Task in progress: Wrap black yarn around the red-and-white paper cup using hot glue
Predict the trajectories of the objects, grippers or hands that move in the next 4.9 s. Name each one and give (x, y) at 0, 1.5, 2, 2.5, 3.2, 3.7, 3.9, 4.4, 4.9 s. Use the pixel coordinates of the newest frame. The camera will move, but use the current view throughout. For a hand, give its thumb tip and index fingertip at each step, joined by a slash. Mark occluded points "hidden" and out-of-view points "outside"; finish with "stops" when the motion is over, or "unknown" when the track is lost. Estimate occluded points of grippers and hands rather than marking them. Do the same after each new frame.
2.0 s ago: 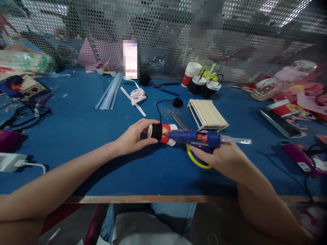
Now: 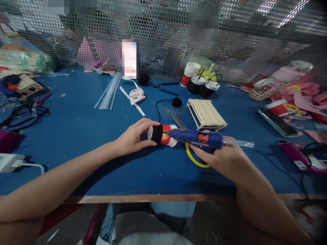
red-and-white paper cup partly wrapped in black yarn: (162, 135) (165, 137) (166, 138) (165, 136) (166, 139) (168, 143) (170, 146) (169, 143) (169, 149)
blue hot glue gun: (202, 139) (204, 135) (203, 133) (206, 133) (211, 104) (218, 114) stops
black yarn strand from a small ball: (157, 106) (157, 106) (157, 106) (157, 106) (157, 106) (157, 106) (157, 106) (176, 126) (181, 124)
left hand: (156, 143)/(161, 125) (157, 145)/(163, 127) (157, 146)/(163, 131) (157, 145)/(162, 128) (157, 146)/(164, 130) (158, 149)/(167, 139) (157, 151)/(170, 146) (160, 152)/(164, 131) (162, 154)/(163, 139)
right hand: (201, 144)/(190, 146) (197, 142)/(191, 141) (196, 140)/(191, 142) (201, 139)/(191, 143) (208, 108)/(215, 112) (188, 113)/(183, 122) (167, 122)/(165, 138) (178, 117)/(178, 120) (183, 108)/(184, 115)

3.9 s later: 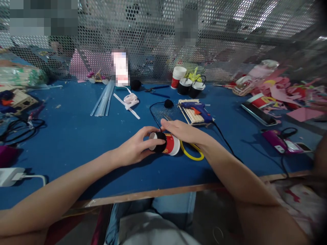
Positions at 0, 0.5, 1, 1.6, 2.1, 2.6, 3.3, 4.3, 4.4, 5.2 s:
red-and-white paper cup partly wrapped in black yarn: (165, 144) (163, 141) (164, 147) (169, 150) (170, 150) (170, 150) (168, 146) (163, 142) stops
black yarn strand from a small ball: (152, 112) (167, 125) (172, 122) (166, 121) (164, 125) (161, 126) (160, 125) (161, 125) (160, 123) (159, 109)
left hand: (154, 150)/(165, 143) (156, 150)/(159, 131) (159, 151)/(158, 138) (161, 160)/(163, 141) (160, 161)/(166, 140) (160, 160)/(167, 146) (154, 150)/(165, 138) (157, 150)/(160, 133) (157, 150)/(160, 133) (158, 153)/(160, 133)
right hand: (159, 123)/(160, 137) (169, 117)/(170, 120) (172, 109)/(175, 115) (164, 113)/(167, 118) (162, 121)/(165, 125) (159, 130)/(164, 133) (160, 128)/(164, 132) (162, 128)/(165, 132) (161, 126)/(164, 129) (161, 105)/(164, 110)

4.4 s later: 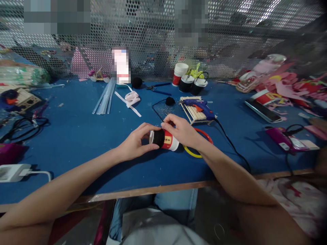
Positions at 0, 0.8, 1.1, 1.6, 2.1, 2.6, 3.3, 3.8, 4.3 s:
red-and-white paper cup partly wrapped in black yarn: (164, 140) (164, 141) (161, 136) (161, 135) (159, 132) stops
blue hot glue gun: (202, 108) (202, 108) (201, 104) (204, 93) (190, 118) (190, 125) (193, 130) (193, 129) (191, 132)
black yarn strand from a small ball: (161, 120) (160, 107) (158, 110) stops
left hand: (158, 147)/(161, 131) (159, 150)/(161, 131) (155, 145)/(158, 127) (154, 144)/(158, 125) (152, 140)/(156, 123) stops
right hand: (162, 124)/(166, 127) (162, 102)/(165, 108) (205, 108)/(205, 108) (199, 107)/(203, 102) (183, 129)/(189, 133) (183, 132)/(184, 134) (189, 137)/(183, 137) (186, 138)/(182, 137) (189, 137)/(183, 139)

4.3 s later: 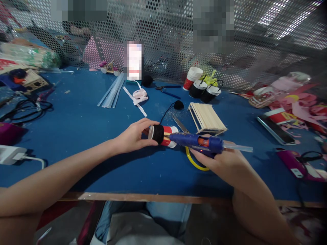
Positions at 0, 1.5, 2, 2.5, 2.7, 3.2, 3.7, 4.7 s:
blue hot glue gun: (202, 143) (204, 136) (206, 135) (206, 138) (207, 139) (205, 141) (204, 143) (203, 133)
left hand: (158, 144)/(160, 124) (156, 145)/(165, 130) (156, 143)/(165, 134) (155, 142)/(165, 134) (155, 144)/(164, 130) (157, 146)/(163, 127) (157, 145)/(160, 125) (158, 149)/(164, 130)
right hand: (198, 147)/(190, 148) (198, 141)/(192, 144) (195, 142)/(192, 141) unknown

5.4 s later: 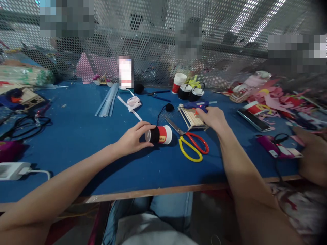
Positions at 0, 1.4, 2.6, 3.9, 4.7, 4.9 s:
red-and-white paper cup partly wrapped in black yarn: (159, 135) (166, 149) (166, 146) (166, 146) (165, 147) (163, 142)
blue hot glue gun: (199, 106) (199, 113) stops
black yarn strand from a small ball: (159, 114) (173, 126) (166, 126) (165, 127) (163, 118) (163, 118)
left hand: (152, 144)/(156, 127) (159, 154)/(161, 139) (160, 149)/(160, 135) (159, 153)/(162, 139) (155, 155)/(162, 137) (154, 151)/(160, 134)
right hand: (197, 109)/(201, 114) (172, 115)/(175, 122) (161, 126)/(167, 131) (161, 129)/(167, 133) (187, 108)/(188, 112) (204, 108)/(207, 109)

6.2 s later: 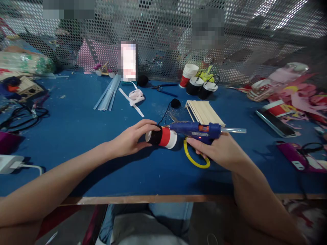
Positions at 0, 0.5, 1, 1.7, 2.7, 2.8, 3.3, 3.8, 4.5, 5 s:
blue hot glue gun: (201, 130) (202, 133) (200, 133) (203, 138) (201, 135) (200, 135) (201, 140) (203, 139) (200, 130) (216, 104)
left hand: (152, 143)/(160, 131) (151, 142)/(160, 131) (153, 146)/(161, 131) (153, 145)/(160, 129) (155, 149)/(163, 134) (155, 149)/(163, 134) (155, 146)/(157, 128) (155, 148)/(158, 129) stops
right hand: (187, 140)/(194, 148) (187, 144)/(195, 150) (195, 143)/(186, 143) (200, 149)/(191, 147) (198, 144)/(187, 144) (197, 145)/(186, 145) (201, 148)/(189, 149) (197, 150)/(190, 147) (189, 140)/(199, 150) (212, 108)/(217, 114)

